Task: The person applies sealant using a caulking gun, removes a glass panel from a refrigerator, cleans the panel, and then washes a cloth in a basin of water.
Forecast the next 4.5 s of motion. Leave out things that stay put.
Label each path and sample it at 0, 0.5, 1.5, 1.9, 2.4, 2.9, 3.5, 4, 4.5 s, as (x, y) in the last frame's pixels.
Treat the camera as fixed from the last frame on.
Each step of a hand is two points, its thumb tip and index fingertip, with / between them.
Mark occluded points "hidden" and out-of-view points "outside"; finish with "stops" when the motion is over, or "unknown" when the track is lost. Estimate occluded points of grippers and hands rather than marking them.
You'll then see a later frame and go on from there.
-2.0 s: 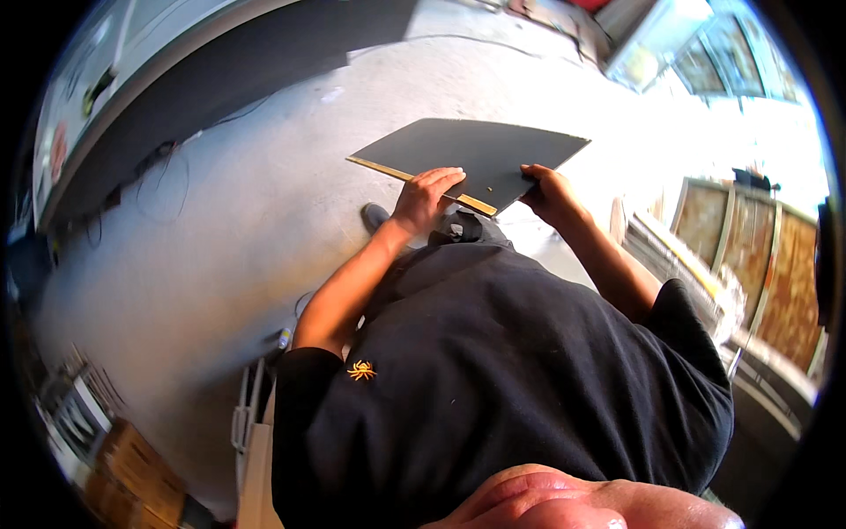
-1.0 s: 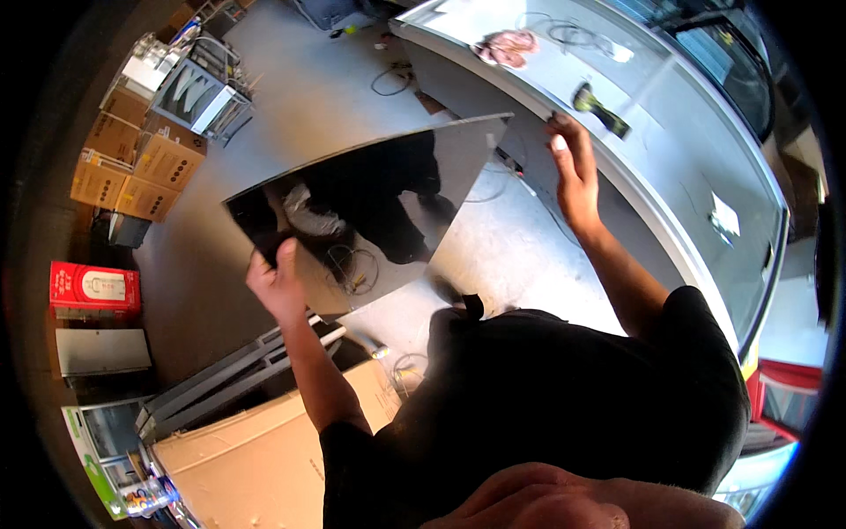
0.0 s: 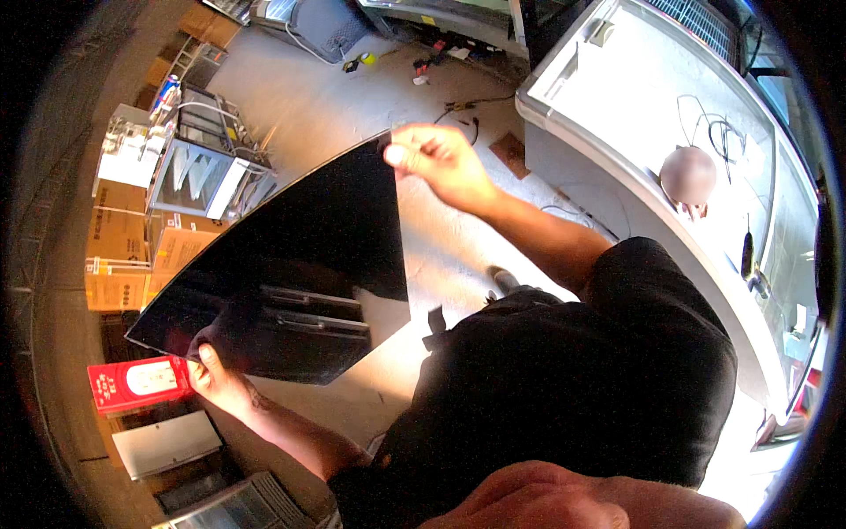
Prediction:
black glass panel: (291, 271) (214, 129) (260, 50) (270, 32) (287, 30) (297, 39) (302, 40) (312, 51) (310, 41)
left hand: (204, 345)/(203, 331) (142, 187)/(148, 183) (194, 73)/(201, 73) (216, 44)/(229, 39) (246, 23)/(256, 24) (255, 23)/(266, 25) (251, 23)/(261, 23) (264, 37)/(274, 39) (265, 43)/(277, 41)
right hand: (390, 162)/(387, 167) (348, 185)/(354, 185) (360, 38)/(358, 44) (375, 26)/(387, 28) (323, 55)/(337, 51) (347, 70)/(359, 73) (395, 58)/(391, 63) (348, 104)/(343, 108) (351, 68)/(348, 67)

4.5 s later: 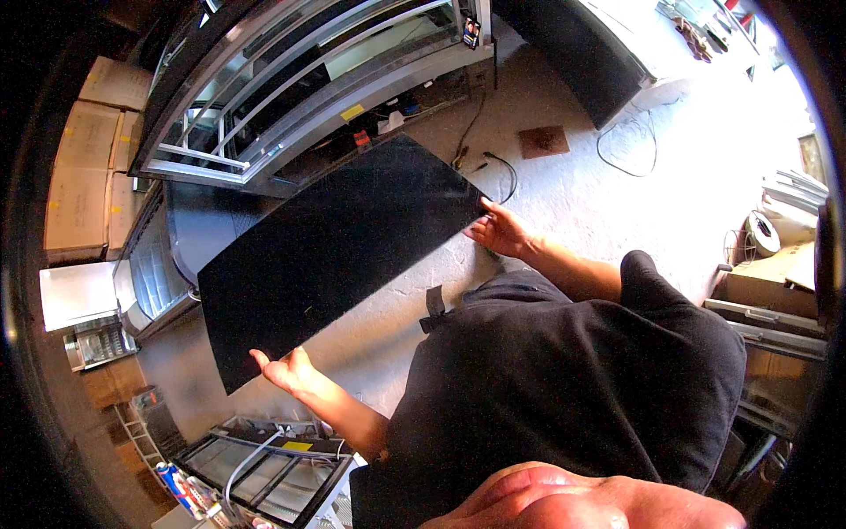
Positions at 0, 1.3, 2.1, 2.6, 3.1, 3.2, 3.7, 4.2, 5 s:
black glass panel: (337, 251) (346, 126) (360, 85) (365, 70) (370, 49) (375, 44) (369, 44) (369, 44) (376, 39)
left hand: (249, 348)/(255, 325) (290, 185)/(297, 180) (313, 137)/(319, 133) (318, 99)/(326, 96) (334, 73)/(335, 70) (339, 67)/(340, 65) (341, 64)/(341, 64) (347, 60)/(346, 60) (345, 60)/(344, 58)
right hand: (485, 202)/(469, 209) (441, 116)/(435, 118) (429, 77)/(426, 81) (425, 45)/(423, 45) (419, 32)/(423, 24) (423, 30)/(429, 19) (429, 24)/(429, 17) stops

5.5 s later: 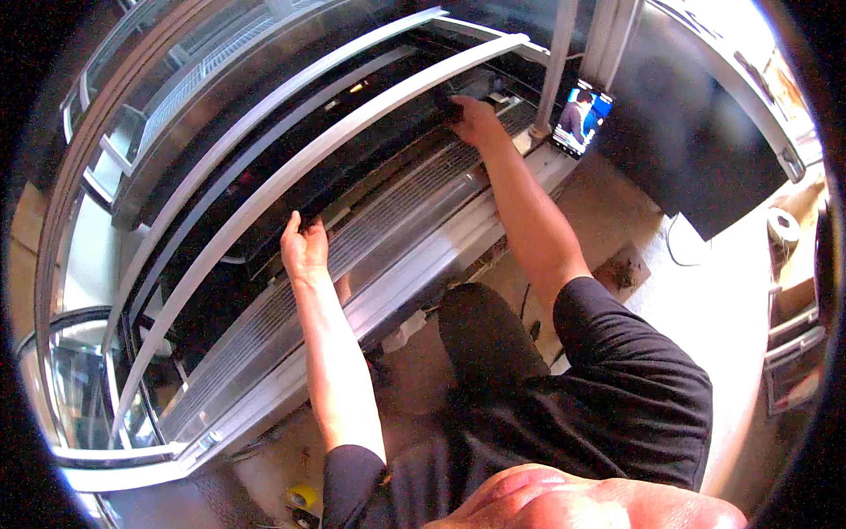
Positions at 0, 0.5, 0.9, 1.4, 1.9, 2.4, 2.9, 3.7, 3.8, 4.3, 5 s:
black glass panel: (357, 152) (368, 154) (361, 163) (375, 150) (342, 172) (332, 180) (352, 164) stops
left hand: (292, 212)/(291, 203) (303, 204)/(311, 196) (316, 215)/(339, 207) (337, 202)/(339, 197) (356, 210)/(340, 209) (319, 235)/(294, 224) (328, 216)/(295, 207) (332, 297)/(302, 272) stops
right hand: (443, 116)/(448, 101) (449, 122)/(452, 124) (435, 129)/(437, 138) (446, 141)/(455, 146) (447, 129)/(456, 124) (432, 153)/(440, 131) (417, 220)/(428, 184) (420, 217)/(431, 190) (422, 217)/(431, 191) (555, 334)/(554, 334) (575, 383)/(572, 382)

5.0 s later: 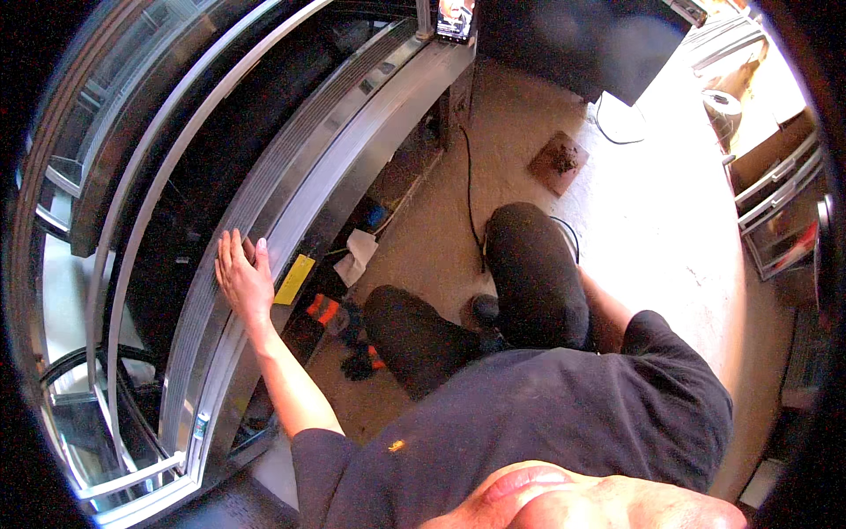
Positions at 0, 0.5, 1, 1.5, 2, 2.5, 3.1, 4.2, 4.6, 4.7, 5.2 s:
small green and white tube: (200, 427) (200, 427) (200, 427) (200, 427) (200, 427) (200, 427) (200, 427) (194, 449) (193, 454) (193, 453) (189, 446)
left hand: (262, 241)/(233, 230) (260, 242)/(234, 233) (257, 240)/(234, 232) (257, 236)/(236, 231) (262, 230)/(233, 225) (264, 228)/(234, 224) (225, 274)/(195, 278) (183, 447)/(194, 447) (192, 436)/(188, 452) (198, 436)/(190, 452) (197, 433)/(200, 443)
right hand: (544, 267)/(541, 268) (467, 212)/(463, 215) (429, 231)/(430, 239) (383, 193)/(393, 190) (294, 156)/(284, 124) (295, 154)/(283, 123) (296, 150)/(284, 122) (303, 147)/(288, 122) stops

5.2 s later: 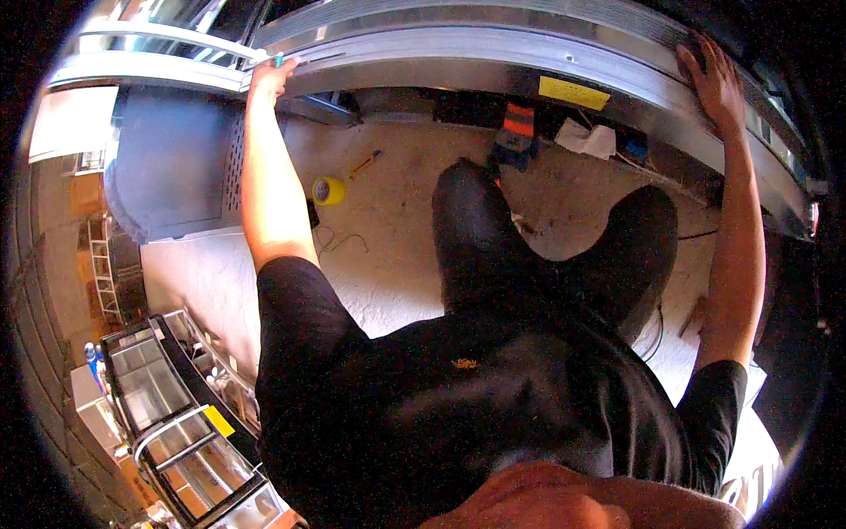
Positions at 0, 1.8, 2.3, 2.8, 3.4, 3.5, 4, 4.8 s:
small green and white tube: (279, 60) (522, 199) stops
dark work glove with orange cuff: (516, 135) (515, 141) (538, 177) (585, 184) (576, 187) stops
left hand: (299, 59)/(290, 67) (514, 180)/(503, 166) (526, 177)/(524, 171) (603, 194)/(609, 184) (604, 198)/(604, 197) (605, 202)/(605, 201) (628, 228)/(628, 226) (612, 223)/(611, 222)

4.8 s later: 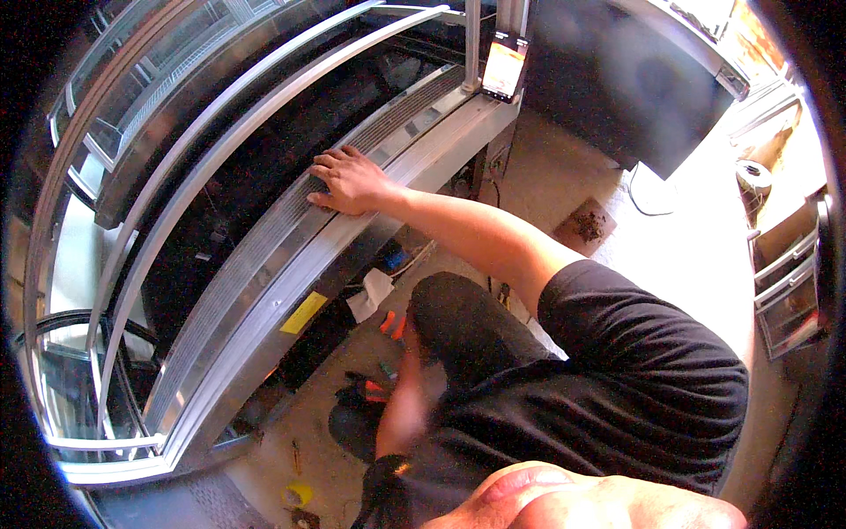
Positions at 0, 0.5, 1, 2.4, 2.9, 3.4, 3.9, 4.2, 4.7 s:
dark work glove with orange cuff: (397, 327) (399, 325) (424, 352) stops
left hand: (441, 308)/(442, 307) (421, 317)/(421, 317) (241, 318)/(239, 313) (251, 281)/(224, 285) (228, 341)/(202, 335) (241, 346)/(215, 337) outside outside outside
right hand: (313, 198)/(314, 166) (313, 198)/(314, 166) (312, 199)/(313, 164) (362, 191)/(366, 168) (319, 238)/(320, 192) (336, 236)/(336, 192) (622, 402)/(624, 405) (701, 386)/(706, 395) (665, 520)/(675, 513)

